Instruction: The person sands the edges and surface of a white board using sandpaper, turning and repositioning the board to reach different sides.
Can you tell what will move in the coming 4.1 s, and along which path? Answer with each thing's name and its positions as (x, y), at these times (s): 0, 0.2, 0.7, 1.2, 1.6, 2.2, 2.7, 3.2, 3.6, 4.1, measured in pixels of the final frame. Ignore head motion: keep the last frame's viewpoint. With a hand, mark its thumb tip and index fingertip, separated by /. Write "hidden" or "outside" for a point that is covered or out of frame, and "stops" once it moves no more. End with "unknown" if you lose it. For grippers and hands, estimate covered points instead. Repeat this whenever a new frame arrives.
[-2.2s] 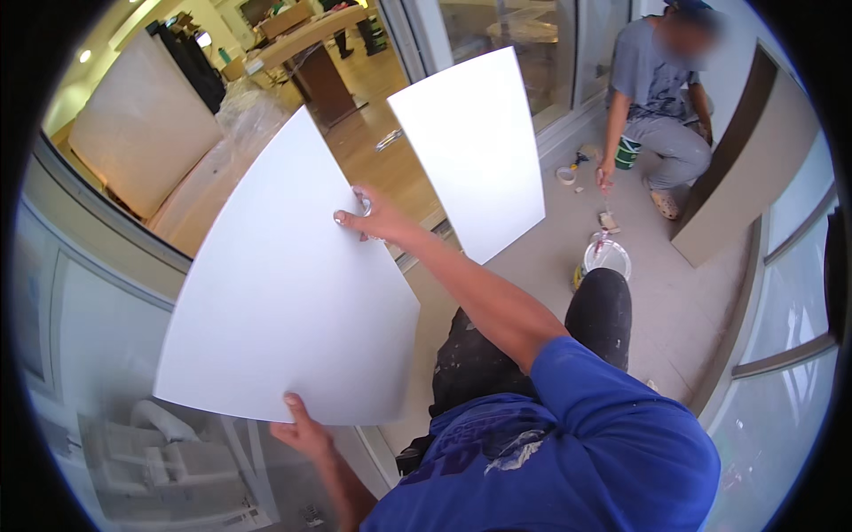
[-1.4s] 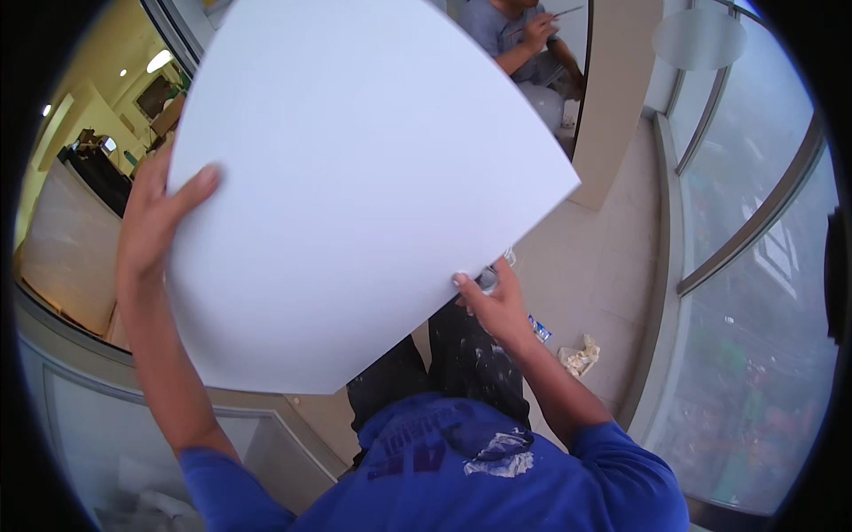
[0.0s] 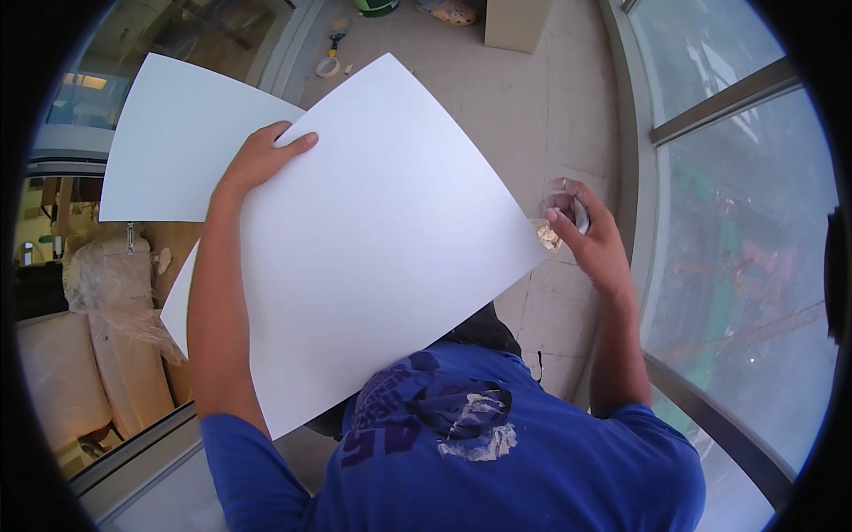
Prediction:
white board: (366, 246) (360, 241) (331, 248) (319, 263) (325, 286) (301, 297) (302, 275) (270, 274) (270, 266) (271, 266)
gray sandpaper piece: (566, 209) (535, 209) (539, 181) (533, 104) (311, 74) (269, 126) (299, 101) (289, 110) (289, 109) (273, 158)
gray sandpaper piece: hidden hidden hidden hidden hidden hidden hidden (203, 234) (216, 201) (190, 217)
left hand: (315, 138)/(296, 138) (344, 168)/(329, 132) (493, 180)/(485, 136) (380, 91)/(344, 71) (218, 248)/(194, 249) (158, 331)/(148, 345) (217, 258)/(189, 251) (209, 224)/(210, 225) (224, 198)/(227, 204) (196, 203)/(195, 211)
right hand: (547, 211)/(553, 187) (510, 212)/(518, 191) (514, 178)/(514, 174) (542, 83)/(525, 63) (301, 79)/(294, 65) (262, 127)/(250, 120) (291, 107)/(290, 96) (277, 117)/(275, 110) (277, 116)/(274, 105) (277, 154)/(255, 152)

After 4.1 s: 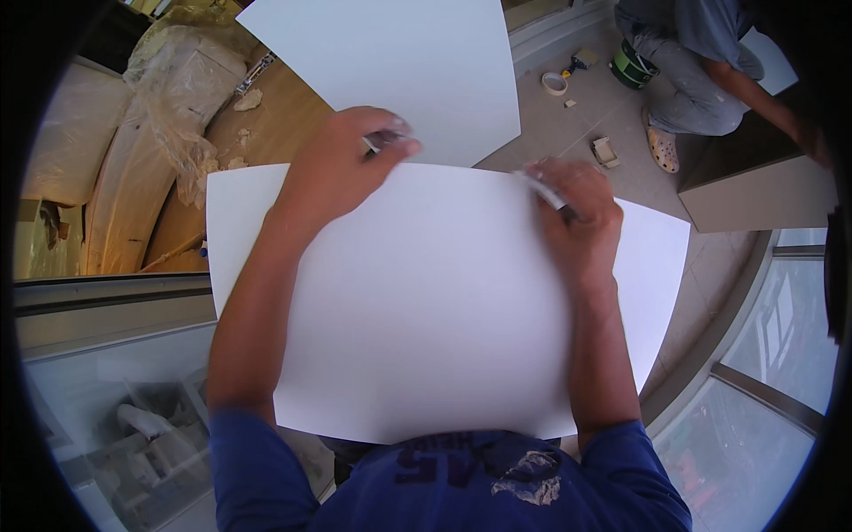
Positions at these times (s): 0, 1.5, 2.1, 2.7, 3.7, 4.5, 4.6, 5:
white board: (446, 295) (468, 307) (479, 304) (481, 302) (485, 288) (472, 302) (471, 303) (461, 309)
gray sandpaper piece: (549, 194) (523, 196) (562, 205) (695, 236) (682, 227) (672, 221) (621, 200) (670, 221)
gray sandpaper piece: (386, 140) (345, 166) (334, 168) (336, 168) hidden (329, 167) (331, 169) (339, 168)
left hand: (417, 137)/(394, 136) (372, 140)/(355, 164) (364, 144)/(342, 168) (365, 142)/(342, 168) (349, 137)/(341, 145) (356, 145)/(340, 163) (357, 147)/(344, 161) (363, 148)/(347, 165)
right hand: (551, 192)/(539, 168) (517, 223)/(519, 175) (552, 234)/(560, 190) (673, 245)/(686, 220) (660, 238)/(677, 215) (657, 237)/(671, 210) (610, 231)/(624, 197) (651, 238)/(662, 208)

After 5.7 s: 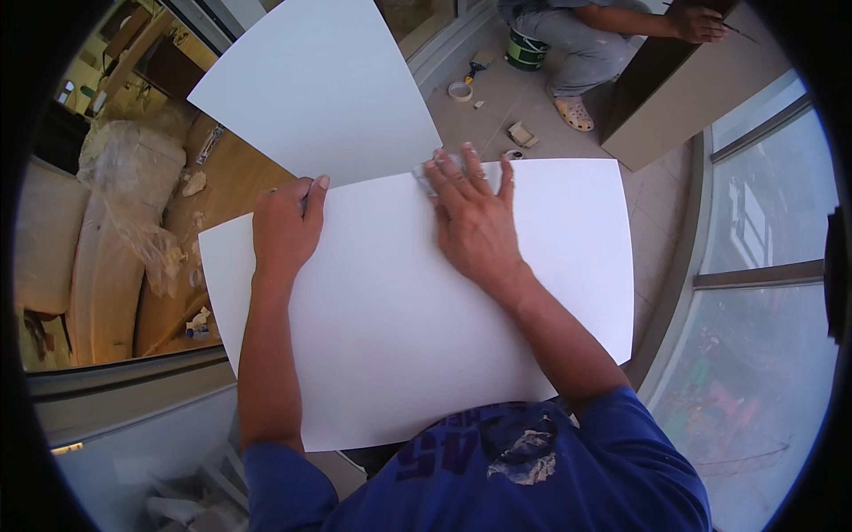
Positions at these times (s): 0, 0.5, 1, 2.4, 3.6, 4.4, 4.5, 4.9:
white board: (419, 299) (415, 301) (420, 299) (437, 288) (443, 280) (436, 283) stops
gray sandpaper piece: (447, 174) (469, 172) (503, 164) (600, 161) (607, 164) (610, 160) (598, 159) (424, 177)
gray sandpaper piece: (305, 201) (299, 206) (298, 208) (288, 209) (291, 204) (297, 202) stops
right hand: (457, 198)/(444, 165) (477, 193)/(464, 161) (511, 189)/(501, 157) (592, 176)/(599, 152) (604, 179)/(608, 158) (606, 176)/(609, 157) (593, 176)/(594, 154) (436, 203)/(426, 165)

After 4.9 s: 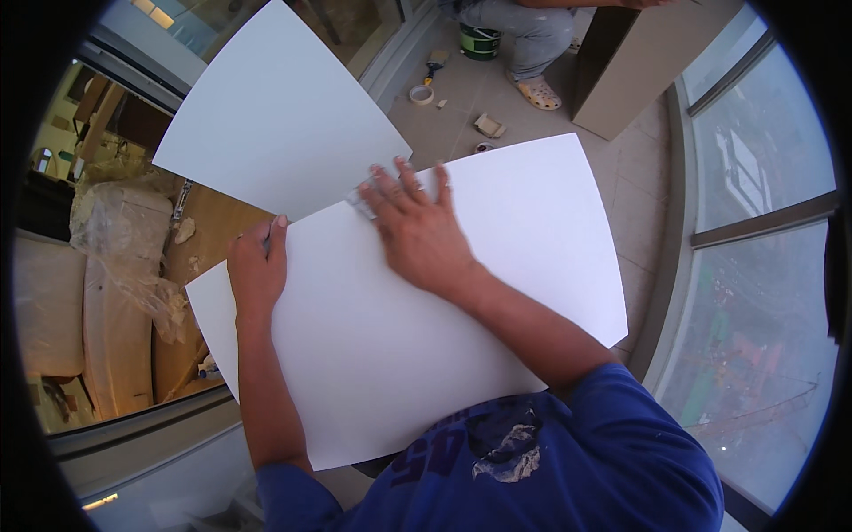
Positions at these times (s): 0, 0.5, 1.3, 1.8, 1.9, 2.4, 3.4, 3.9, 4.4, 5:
white board: (410, 293) (414, 296) (409, 298) (409, 296) (411, 296) (416, 291) (397, 287) (392, 312) (374, 325) (384, 322)
gray sandpaper piece: (379, 196) (437, 179) (542, 148) (524, 148) (510, 152) (568, 137) (605, 149) (582, 147) (353, 186) (397, 186)
gray sandpaper piece: (269, 241) (279, 230) (269, 243) (271, 240) (272, 239) (267, 243) hidden hidden hidden (250, 275)
left hand: (280, 215)/(274, 238) (292, 205)/(284, 230) (283, 216)/(278, 232) (282, 215)/(277, 234) (283, 214)/(279, 234) (281, 218)/(276, 233) (539, 175)/(522, 139) (392, 217)/(366, 179) (340, 237)/(312, 207) (253, 283)/(244, 263)
right hand: (395, 218)/(379, 183) (449, 202)/(436, 168) (544, 170)/(534, 141) (521, 173)/(510, 142) (506, 179)/(496, 147) (567, 154)/(564, 133) (603, 156)/(607, 142) (580, 153)/(581, 136) (363, 174)/(356, 170) (385, 193)/(376, 184)

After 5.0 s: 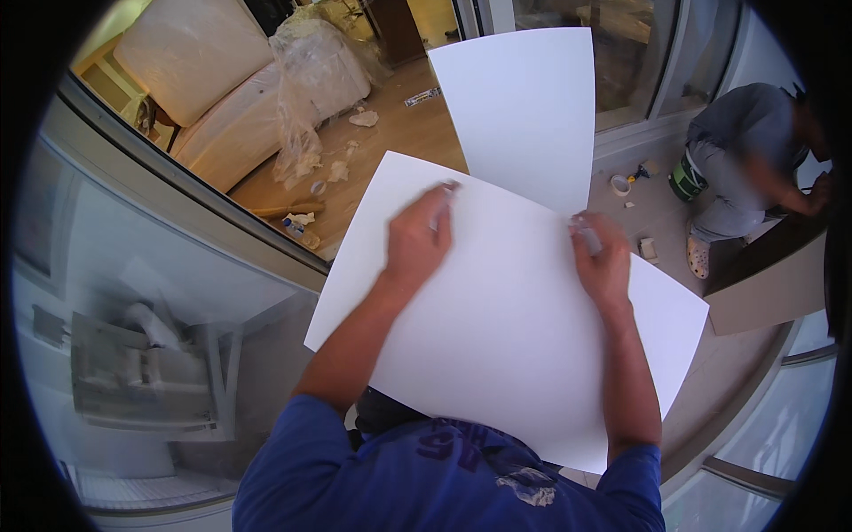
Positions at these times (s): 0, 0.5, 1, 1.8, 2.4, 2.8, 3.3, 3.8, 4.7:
gray sandpaper piece: (446, 194) (414, 169) (426, 163) (426, 165) (420, 160) (403, 150) (447, 168) (410, 154) (419, 155)
left hand: (442, 202)/(450, 183) (412, 184)/(417, 168) (416, 178)/(424, 161) (411, 172)/(416, 164) (411, 170)/(415, 158) (406, 168)/(409, 153) (428, 177)/(434, 160) (413, 171)/(417, 154) (422, 179)/(424, 159)
right hand: (576, 233)/(576, 222) (591, 241)/(591, 229) stops

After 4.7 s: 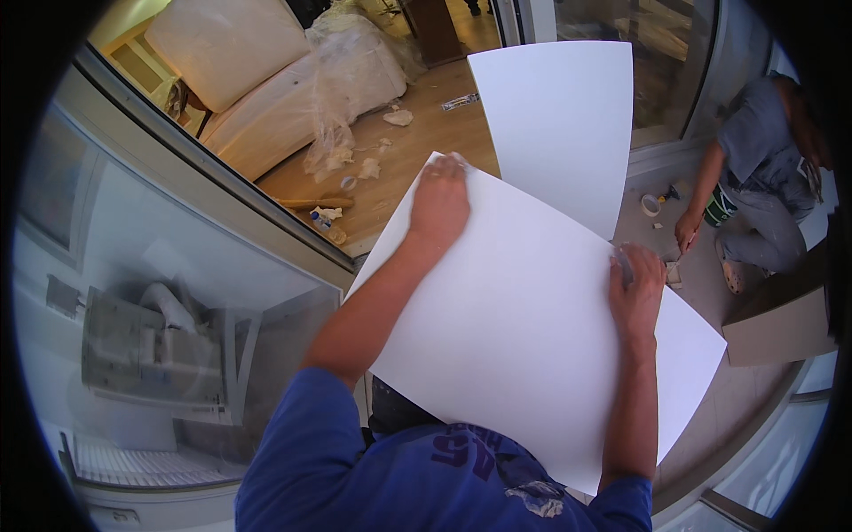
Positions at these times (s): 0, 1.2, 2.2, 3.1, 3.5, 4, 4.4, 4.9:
white board: (523, 322) (524, 324) (529, 325) (535, 333) (532, 333) (531, 332) (532, 332) (538, 334)
gray sandpaper piece: (623, 265) (622, 266) (630, 257) (659, 256) (650, 248) (654, 243) (667, 240) (679, 241)
gray sandpaper piece: (455, 162) (527, 200) (567, 228) (595, 246) (601, 253) (604, 256) (600, 252) (537, 208)
left hand: (457, 187)/(460, 166) (508, 213)/(518, 192) (552, 236)/(565, 219) (572, 248)/(588, 234) (575, 253)/(592, 241) (580, 255)/(598, 244) (579, 257)/(597, 246) (523, 219)/(537, 205)
right hand: (621, 264)/(624, 250) (617, 265)/(621, 250) (626, 263)/(636, 244) (646, 261)/(659, 244) (641, 258)/(653, 239) (641, 255)/(654, 236) (649, 253)/(675, 231) (655, 248)/(679, 228)

